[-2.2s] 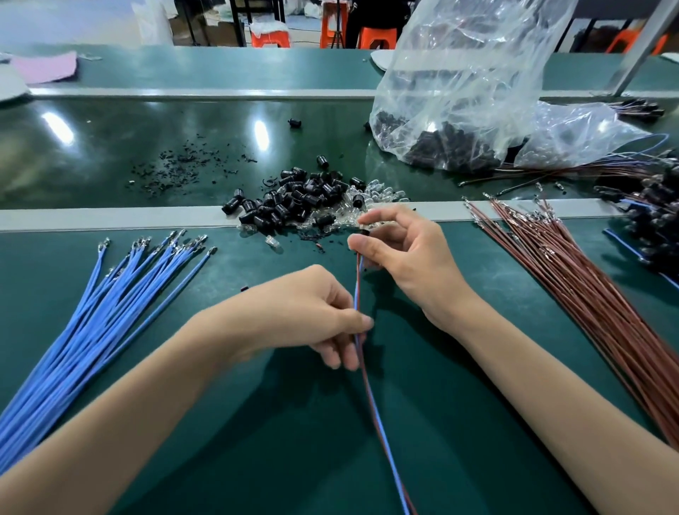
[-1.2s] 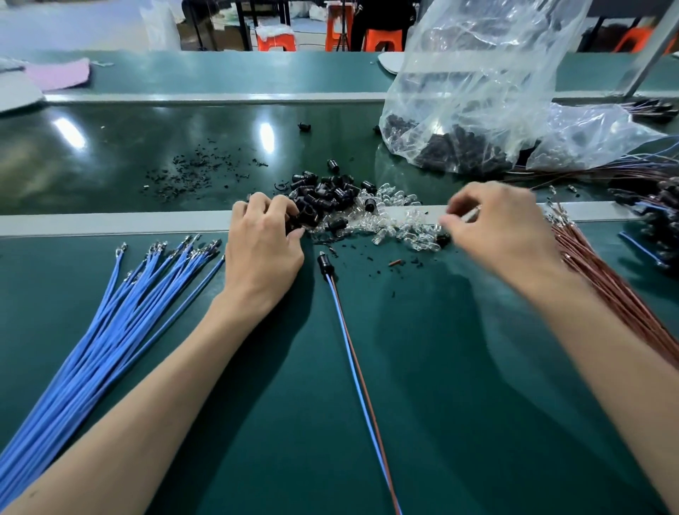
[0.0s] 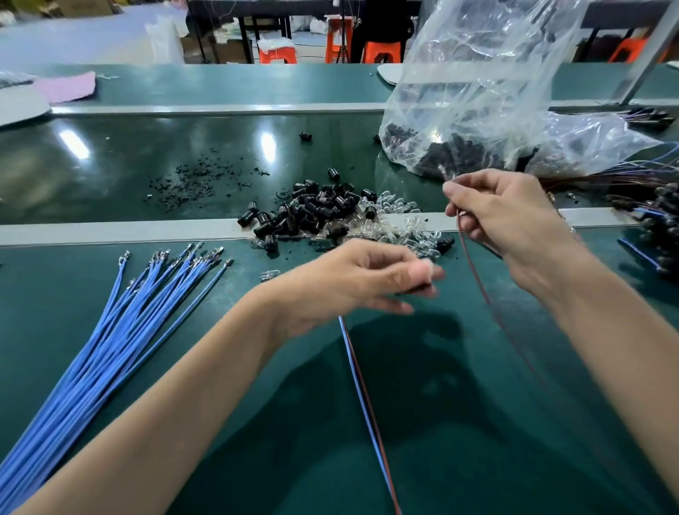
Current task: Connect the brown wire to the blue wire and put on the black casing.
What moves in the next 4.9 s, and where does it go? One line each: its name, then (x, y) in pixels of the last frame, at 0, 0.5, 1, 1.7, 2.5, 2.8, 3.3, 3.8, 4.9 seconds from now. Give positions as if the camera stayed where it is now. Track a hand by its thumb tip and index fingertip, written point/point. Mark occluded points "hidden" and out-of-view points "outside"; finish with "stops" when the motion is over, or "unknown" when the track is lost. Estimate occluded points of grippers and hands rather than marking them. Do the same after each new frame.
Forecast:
black plastic casing: (421, 288) (440, 327) (459, 325) (398, 270) (370, 285) (359, 291) (365, 294) (366, 292) (379, 306)
brown wire: (499, 319) (496, 341) (477, 349) (413, 307) (476, 227) (469, 232) (477, 229) (470, 237) (453, 241)
left hand: (430, 271)/(439, 292) (454, 309)/(464, 333) (472, 302)/(470, 327) (403, 246)/(416, 273) (376, 250)/(373, 262) (379, 294)/(394, 280) (376, 293)/(396, 283) (375, 297)/(381, 282) (377, 309)/(374, 301)
right hand: (443, 187)/(447, 188) (496, 177)/(503, 175) (499, 177)/(500, 175) (533, 327)/(532, 316) (438, 257)/(440, 256) (422, 267)/(417, 267) (411, 273)/(419, 265) (407, 280)/(402, 274) (388, 304)/(383, 301)

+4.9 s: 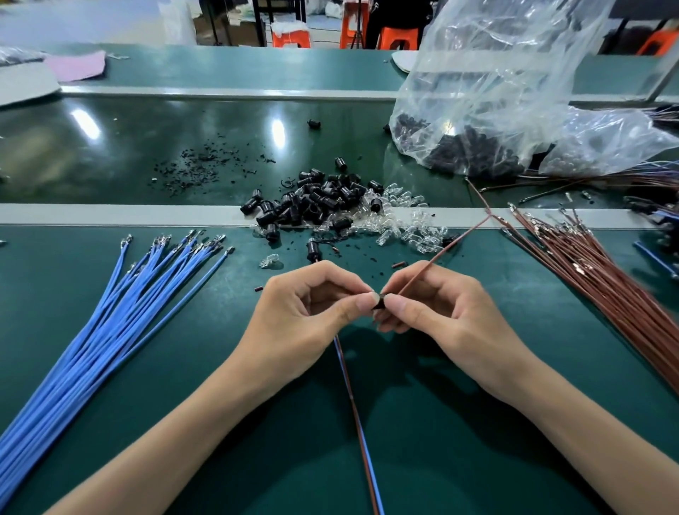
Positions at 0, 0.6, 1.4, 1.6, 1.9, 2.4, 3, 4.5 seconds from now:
black plastic casing: (379, 302) (383, 310) (388, 295) (384, 298) (381, 302) (389, 321) hidden (377, 300)
brown wire: (458, 239) (459, 243) (463, 246) (462, 245) (458, 246) (441, 247) (446, 249) (484, 263)
left hand: (376, 305)/(374, 296) (381, 302)/(373, 320) (357, 275)/(356, 236) (377, 280)/(367, 293) (384, 302)/(374, 315) (370, 302)/(371, 314) (383, 293)/(368, 314) (366, 290)/(358, 325)
right hand: (388, 301)/(383, 297) (387, 305)/(379, 305) (396, 299)/(388, 290) (392, 302)/(382, 292) (391, 304)/(380, 299) (390, 315)/(385, 315) (388, 301)/(378, 300) (377, 305)/(379, 288)

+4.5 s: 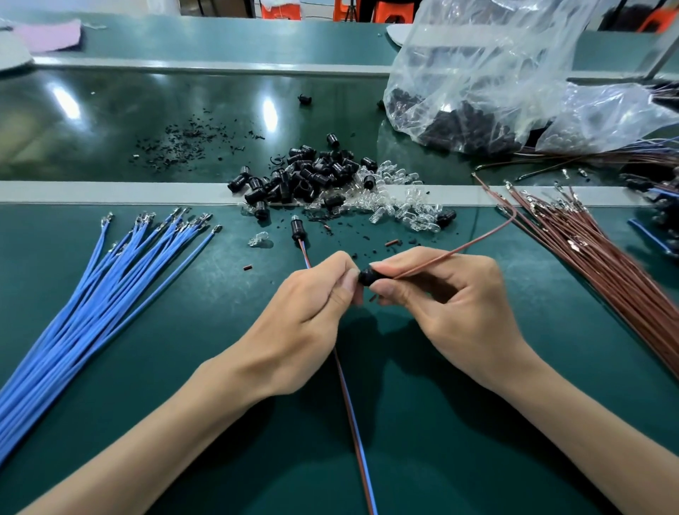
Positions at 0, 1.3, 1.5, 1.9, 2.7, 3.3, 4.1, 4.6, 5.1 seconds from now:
black plastic casing: (370, 277) (369, 269) (368, 272) (365, 279) (374, 270) (374, 270) (378, 256) (356, 257) (370, 270)
brown wire: (483, 237) (483, 253) (485, 255) (483, 263) (488, 256) (482, 250) (464, 227) (473, 224) (475, 230)
left hand: (359, 268)/(351, 304) (353, 255)/(348, 296) (354, 259)/(346, 295) (349, 265)/(338, 294) (361, 257)/(351, 292) (359, 256)/(356, 294) (372, 273)/(369, 223) (366, 268)/(360, 251) (378, 284)/(375, 263)
right hand: (370, 283)/(372, 265) (373, 280)/(376, 253) (371, 284)/(373, 252) (366, 287)/(366, 266) (373, 282)/(374, 252) (380, 288)/(375, 269) (388, 270)/(380, 256) (408, 243)/(400, 244) (386, 261)/(385, 259)

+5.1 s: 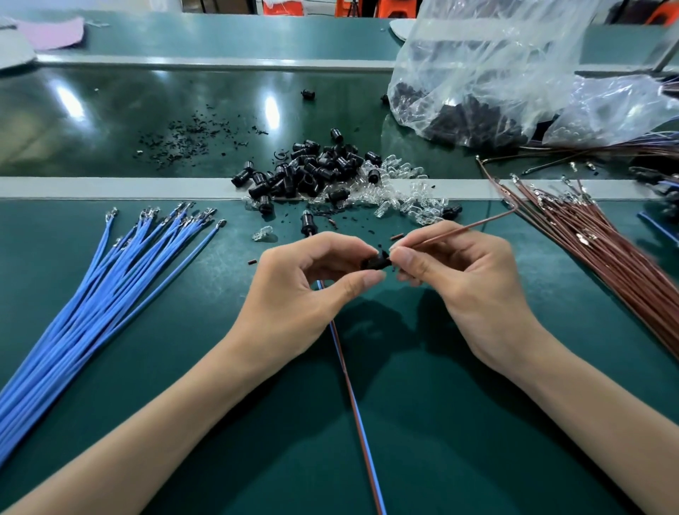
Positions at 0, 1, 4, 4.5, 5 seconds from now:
black plastic casing: (376, 262) (374, 268) (285, 214) (288, 216) (365, 265)
brown wire: (483, 221) (479, 215) (287, 304) (288, 310) (185, 358)
blue wire: hidden hidden (345, 238) (434, 219) (430, 227)
left hand: (384, 277)/(381, 256) (386, 277)/(380, 263) (284, 205)/(297, 232) (289, 204)/(301, 227) (368, 270)/(371, 290)
right hand: (393, 254)/(391, 251) (422, 222)/(406, 235) (402, 222)/(418, 228) (488, 203)/(493, 198) (371, 277)/(350, 229)

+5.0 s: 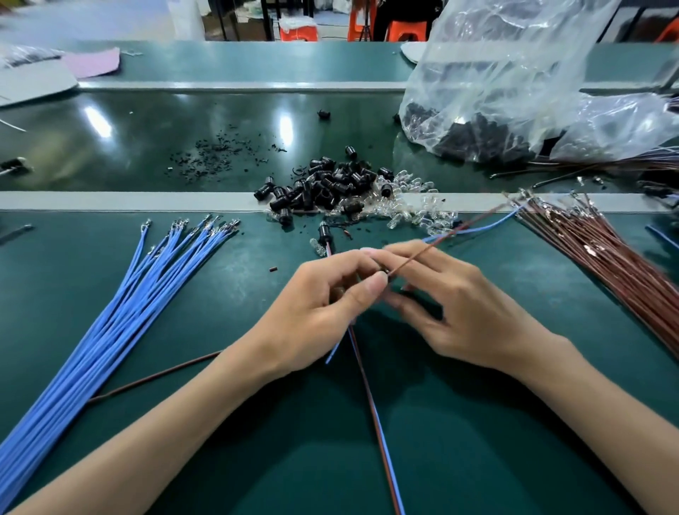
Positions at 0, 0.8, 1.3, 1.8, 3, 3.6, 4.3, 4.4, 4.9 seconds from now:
black plastic casing: (380, 272) (347, 261) (360, 271) (356, 267) (363, 274) (374, 281) (369, 281) (359, 273) (362, 274)
brown wire: (217, 354) (329, 276) (332, 287) (331, 288) (331, 295) (339, 299) (344, 294) (336, 289) (242, 352)
blue wire: (440, 238) (420, 247) (418, 251) (413, 256) (416, 257) (410, 273) (444, 261) (444, 245) (383, 267)
left hand: (383, 277)/(386, 295) (360, 267)/(354, 259) (377, 276)/(369, 268) (373, 271)/(364, 263) (378, 276)/(371, 266) (390, 285)/(378, 273) (379, 283)/(372, 274) (370, 277)/(362, 269) (375, 278)/(364, 270)
right hand: (385, 284)/(365, 239) (439, 236)/(437, 241) (432, 238)/(428, 243) (428, 242)/(422, 248) (436, 245)/(426, 251) (397, 270)/(392, 262) (405, 261)/(404, 259) (421, 246)/(421, 241) (423, 250)/(419, 236)

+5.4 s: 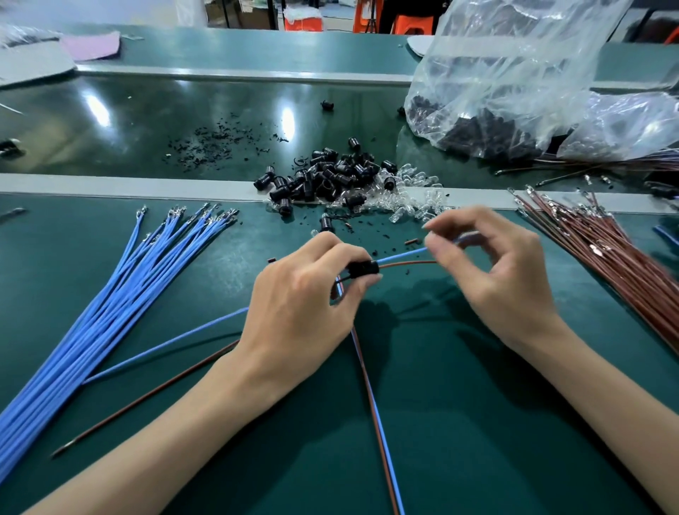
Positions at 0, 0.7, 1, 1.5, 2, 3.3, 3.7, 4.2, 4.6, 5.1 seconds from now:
black plastic casing: (363, 269) (356, 261) (365, 272) (355, 275) (324, 271) (330, 284) (331, 284) (333, 283) (331, 286) (332, 290)
brown wire: (233, 345) (229, 350) (232, 335) (234, 341) (231, 335) (220, 331) (221, 329) stops
blue wire: (244, 311) (242, 309) (227, 322) (224, 326) (217, 329) (220, 327) (221, 323) stops
transparent casing: hidden hidden hidden hidden (413, 248) (400, 261) (399, 260) (402, 264) (412, 258) (408, 271)
left hand: (376, 272)/(369, 263) (373, 263)/(364, 255) (378, 275)/(371, 264) (375, 265)/(368, 265) (355, 250)/(349, 261) (375, 263)/(369, 272) (374, 261)/(368, 261) (376, 270)/(372, 272) (375, 274)/(374, 277) (379, 277)/(377, 280)
right hand: (424, 239)/(424, 231) (445, 227)/(429, 230) (409, 256)/(408, 247) (428, 249)/(418, 237) (415, 250)/(408, 232) (401, 271)/(395, 267) (403, 266)/(393, 266) (407, 266)/(398, 264) (419, 252)/(408, 246) (410, 266)/(400, 260)

